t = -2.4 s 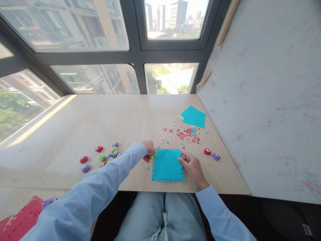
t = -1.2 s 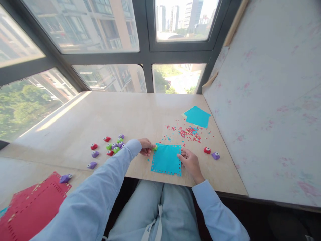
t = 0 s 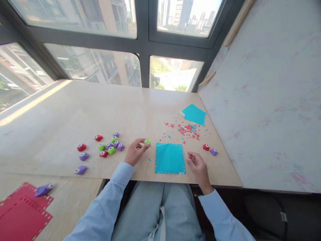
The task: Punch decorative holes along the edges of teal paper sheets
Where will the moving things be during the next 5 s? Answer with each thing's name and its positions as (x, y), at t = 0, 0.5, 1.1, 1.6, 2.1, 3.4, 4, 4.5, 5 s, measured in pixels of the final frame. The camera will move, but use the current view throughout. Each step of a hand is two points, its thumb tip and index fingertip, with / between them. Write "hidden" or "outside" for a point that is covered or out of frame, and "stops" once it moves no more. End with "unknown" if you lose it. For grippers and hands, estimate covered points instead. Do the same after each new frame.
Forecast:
green craft punch: (147, 142) (171, 162) (206, 159) (208, 156) stops
green craft punch: (111, 151) (111, 151) (111, 151) (111, 151) (113, 151) (142, 153) (150, 150) (148, 149) (148, 148)
left hand: (150, 144)/(148, 142) (174, 166)/(172, 159) (181, 169)/(179, 163) (130, 157)/(128, 154) (115, 154)/(113, 148) (146, 152)/(144, 148) (149, 144)/(148, 147) (151, 151)/(148, 143) (146, 151)/(149, 145)
right hand: (187, 157)/(188, 153) (170, 168)/(171, 155) (201, 161)/(203, 151) (208, 159)/(206, 151) (197, 171)/(196, 169) (200, 164)/(200, 160) (192, 164)/(192, 159) (178, 156)/(182, 151) (180, 156)/(179, 157)

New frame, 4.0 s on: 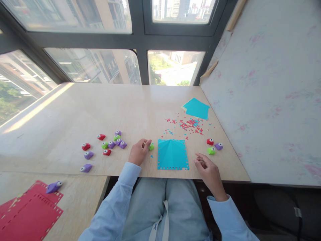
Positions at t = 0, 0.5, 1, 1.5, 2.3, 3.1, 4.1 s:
left hand: (151, 141)/(149, 143) (153, 147)/(150, 140) (148, 148)/(150, 142) (149, 148)/(153, 144) (150, 149)/(153, 144) stops
right hand: (195, 159)/(195, 155) (181, 152)/(185, 146) (182, 152)/(182, 152) (180, 150)/(180, 154) (180, 151)/(178, 155) (180, 152)/(181, 157) (178, 153)/(177, 155)

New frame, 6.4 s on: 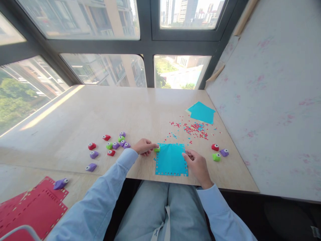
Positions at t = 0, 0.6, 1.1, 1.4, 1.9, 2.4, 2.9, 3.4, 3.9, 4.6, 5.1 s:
left hand: (160, 147)/(151, 150) (161, 147)/(153, 149) (161, 147)/(153, 150) (161, 147)/(153, 150) (160, 147)/(152, 150) (157, 144)/(148, 148) (154, 161)/(151, 158) (212, 240)/(201, 213) (208, 236)/(200, 226) (204, 239)/(199, 222) (159, 178)/(158, 180)
right hand: (183, 153)/(183, 151) (184, 153)/(184, 151) (185, 152)/(184, 150) (185, 152)/(184, 150) (183, 152)/(184, 151) (188, 153)/(189, 152) (201, 162)/(198, 161) (204, 172)/(197, 172) (203, 175)/(195, 174) (195, 179)/(188, 178) (206, 182)/(199, 179)

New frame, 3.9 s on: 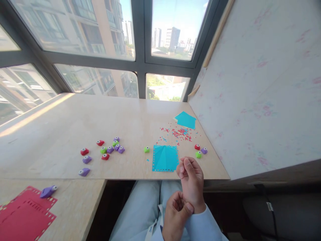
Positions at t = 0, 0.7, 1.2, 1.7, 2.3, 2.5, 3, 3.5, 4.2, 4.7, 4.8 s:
green craft punch: (147, 150) (147, 150) (147, 150) (146, 150) (173, 157) (176, 161) (188, 156) stops
left hand: (192, 206)/(188, 206) (189, 207)/(186, 204) (154, 170)/(153, 174) (146, 152)/(147, 145) (168, 160)/(171, 151) (172, 164)/(176, 153) (150, 163)/(151, 158) (144, 161)/(144, 158) (123, 156)/(120, 149) (125, 159)/(124, 152) (124, 158)/(124, 153)
right hand: (186, 160)/(182, 162) (181, 163)/(177, 165) (189, 167)/(185, 167) (188, 169)/(185, 170) (174, 162)/(171, 160) (172, 161)/(170, 161) (187, 156)/(187, 154) (187, 155)/(188, 151) (185, 165)/(185, 164) (185, 163)/(184, 162) (183, 164)/(183, 161)

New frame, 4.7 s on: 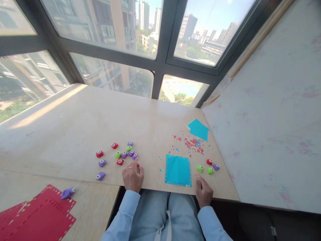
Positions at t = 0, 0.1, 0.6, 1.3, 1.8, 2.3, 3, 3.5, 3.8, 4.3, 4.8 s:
purple craft punch: (135, 156) (135, 156) (135, 156) (135, 156) (135, 156) (134, 156) (145, 160) (151, 160) (156, 160) (155, 160) (157, 157)
left hand: (139, 165)/(138, 158) (138, 165)/(138, 158) (139, 164)/(138, 159) (138, 164)/(137, 159) (138, 165)/(137, 160) (135, 165)/(133, 156) (144, 163)/(145, 157) (153, 161)/(153, 157) (157, 161)/(156, 157) (158, 161)/(156, 157) (159, 158)/(157, 154)
right hand: (198, 179)/(195, 175) (196, 179)/(194, 174) (187, 179)/(188, 171) (190, 179)/(187, 174) (193, 180)/(191, 180) (191, 176)/(191, 178) (198, 178)/(197, 187) (192, 179)/(190, 178) (185, 171)/(189, 171) (183, 169)/(187, 173) (184, 166)/(183, 167)

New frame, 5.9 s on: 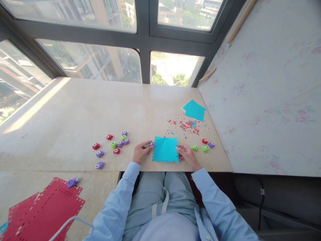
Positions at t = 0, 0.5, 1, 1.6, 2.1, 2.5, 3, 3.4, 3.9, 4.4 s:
teal paper sheet with punched edges: (166, 149) (170, 152) (170, 155) (169, 156) (168, 156) (169, 156) (168, 155) (168, 156) (168, 155) hidden
right hand: (176, 148)/(177, 147) (178, 150)/(177, 149) (177, 151)/(175, 151) (176, 151)/(177, 155) (175, 153)/(173, 153) stops

